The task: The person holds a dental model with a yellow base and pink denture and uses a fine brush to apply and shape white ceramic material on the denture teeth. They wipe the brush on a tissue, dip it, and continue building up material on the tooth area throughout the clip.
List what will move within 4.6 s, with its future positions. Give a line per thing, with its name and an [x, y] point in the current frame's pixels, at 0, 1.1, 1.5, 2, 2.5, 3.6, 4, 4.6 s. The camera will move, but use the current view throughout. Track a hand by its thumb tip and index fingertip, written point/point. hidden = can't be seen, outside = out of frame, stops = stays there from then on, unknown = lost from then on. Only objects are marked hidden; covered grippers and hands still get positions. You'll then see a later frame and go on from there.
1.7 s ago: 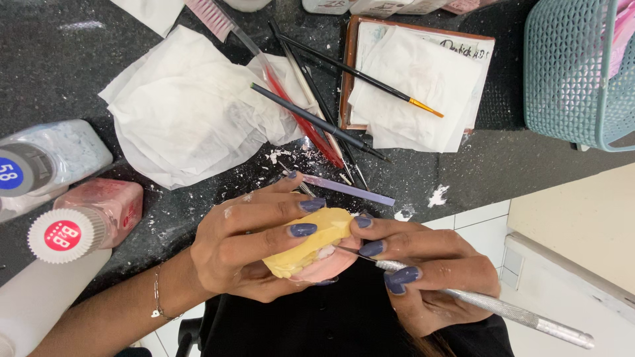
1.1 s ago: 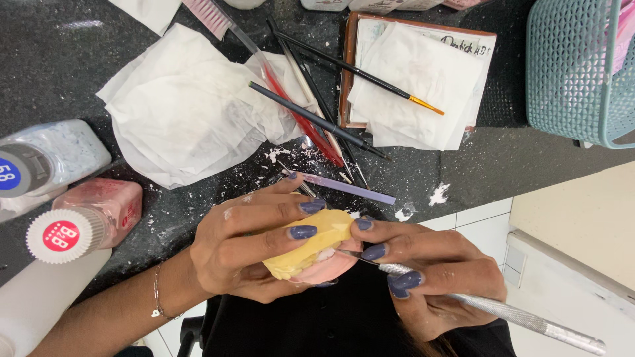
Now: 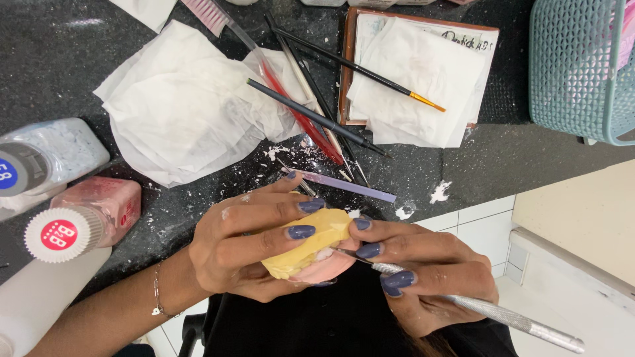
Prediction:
yellow and pink dental model: [315, 248] [315, 251] [312, 231] [231, 194] [210, 190] [310, 215] stops
silver craft knife: [459, 299] [462, 299] [542, 177] [507, 61] [485, 65] stops
blue-gray handled fine brush: [317, 118] [317, 118] [317, 118] [317, 118] [317, 118] [478, 212] [461, 220] [458, 222]
left hand: [316, 280]/[294, 231] [316, 282]/[296, 233] [309, 262]/[288, 206] [268, 220]/[186, 152] [235, 233]/[170, 147] [311, 233]/[304, 181] [317, 232]/[306, 178] [321, 232]/[308, 180]
right hand: [385, 272]/[410, 264] [393, 281]/[411, 269] [508, 159]/[521, 143] [481, 114]/[523, 47] [405, 155]/[408, 138] [452, 229]/[424, 198] [436, 230]/[422, 207] [433, 237]/[418, 213]

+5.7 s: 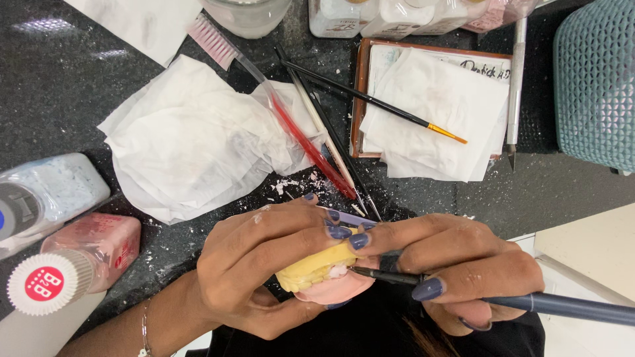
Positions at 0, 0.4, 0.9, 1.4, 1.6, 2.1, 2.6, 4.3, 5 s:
yellow and pink dental model: [324, 271] [324, 270] [325, 268] [326, 267] [327, 268] [328, 268] [328, 268] [315, 256] [336, 326]
blue-gray handled fine brush: [506, 297] [504, 295] [499, 292] [494, 298] [503, 290] [505, 290] [503, 290] hidden [303, 216]
left hand: [333, 288]/[322, 230] [334, 287]/[321, 233] [336, 287]/[322, 234] [342, 284]/[327, 233] [342, 287]/[329, 235] [338, 285]/[328, 237] [343, 287]/[330, 237] [322, 272]/[319, 234] [332, 341]/[352, 306]
right hand: [478, 304]/[451, 274] [477, 306]/[447, 277] [477, 302]/[442, 274] [464, 307]/[424, 280] [479, 296]/[452, 272] [482, 298]/[447, 273] [481, 300]/[445, 276] unknown

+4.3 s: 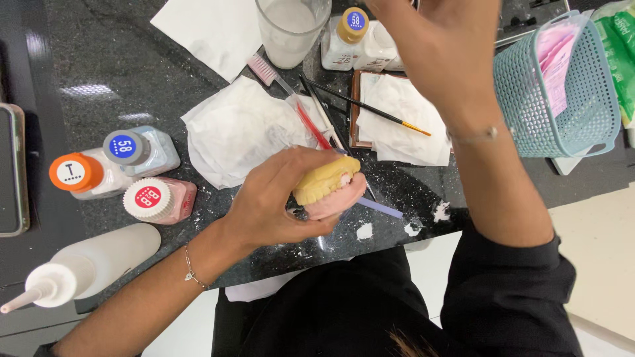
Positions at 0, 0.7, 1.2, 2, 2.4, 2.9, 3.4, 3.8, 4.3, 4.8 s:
yellow and pink dental model: [330, 186] [346, 245] [347, 244] [343, 227] [307, 173] [297, 135] [304, 139] [306, 140] [303, 139] [348, 204]
blue-gray handled fine brush: hidden [323, 152] [458, 160] [476, 159] [468, 169] [396, 219] [391, 214] [388, 217] [387, 203] [459, 215]
left hand: [334, 211]/[334, 157] [343, 266]/[357, 220] [350, 265]/[357, 223] [351, 248]/[342, 203] [323, 190]/[290, 144] [315, 160]/[274, 111] [320, 167]/[281, 116] [323, 166]/[283, 116] [318, 166]/[282, 116] [350, 231]/[342, 176]

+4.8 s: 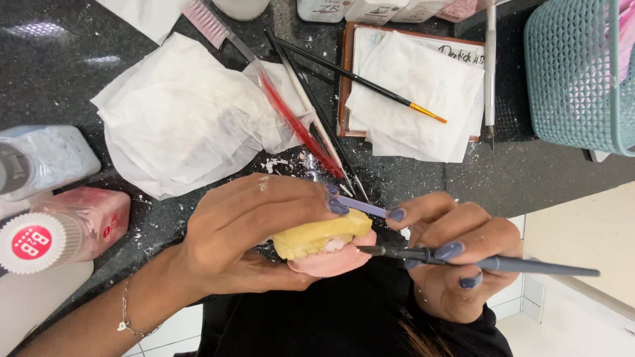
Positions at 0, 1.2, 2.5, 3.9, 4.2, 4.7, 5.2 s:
yellow and pink dental model: [325, 242] [326, 239] [322, 221] [288, 170] [289, 173] [287, 171] [263, 155]
blue-gray handled fine brush: [478, 262] [483, 280] [496, 267] [371, 277] [369, 279] [370, 253] [443, 261]
left hand: [328, 276]/[318, 207] [326, 273]/[320, 206] [324, 250]/[309, 189] [303, 197]/[264, 134] [304, 196]/[266, 137] [306, 196]/[265, 135] [280, 183]/[230, 119]
right hand: [471, 274]/[452, 248] [437, 269]/[445, 253] [460, 265]/[469, 247] [326, 247]/[330, 240] [323, 248]/[329, 241] [330, 244]/[330, 233] [443, 265]/[426, 239]

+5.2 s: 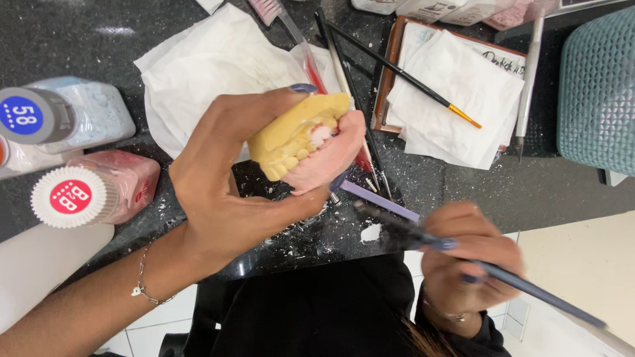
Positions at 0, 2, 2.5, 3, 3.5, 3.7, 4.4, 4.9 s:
yellow and pink dental model: [309, 142] [288, 147] [272, 129] [276, 135] [279, 136] [280, 136] [282, 142] [287, 143]
blue-gray handled fine brush: [480, 266] [393, 185] stops
purple mixing spatula: [367, 195] hidden [482, 185] [335, 277] [330, 281] [336, 268] [313, 263] [321, 277]
left hand: [317, 173]/[286, 102] [306, 187]/[265, 114] [296, 173]/[240, 91] [299, 175]/[247, 97] [300, 173]/[251, 92] [301, 175]/[252, 97] [302, 179]/[255, 108] [303, 180]/[259, 111]
right hand: [470, 270]/[452, 244] [609, 19]/outside [480, 214]/[475, 183] [356, 275]/[343, 259] [352, 279]/[332, 260] [355, 274]/[342, 253] [331, 278]/[320, 254] [343, 293]/[323, 267]

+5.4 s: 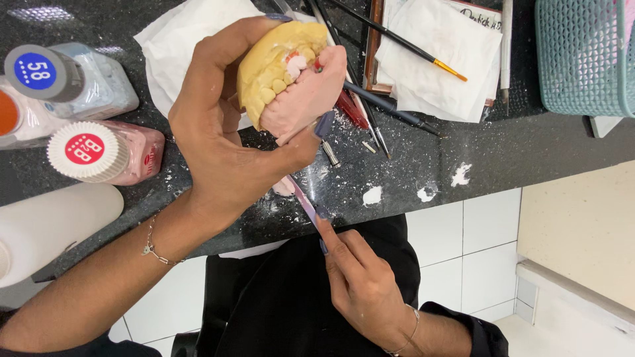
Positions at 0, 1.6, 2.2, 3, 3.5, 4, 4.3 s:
yellow and pink dental model: [292, 79] [268, 60] [262, 49] [268, 57] [275, 62] [277, 64] [281, 70]
purple mixing spatula: [314, 216] hidden [302, 218] [308, 214] [316, 214] [333, 213] [309, 208]
left hand: [310, 122]/[267, 45] [293, 100]/[240, 24] [291, 90]/[236, 18] [294, 99]/[245, 30] [300, 104]/[250, 33] [301, 108]/[255, 36] [303, 110]/[258, 38]
right hand: [331, 254]/[321, 216] outside/[506, 3] [332, 247]/[312, 222] [335, 249]/[321, 213] [331, 254]/[320, 214] [349, 255]/[344, 212] [328, 248]/[319, 211]

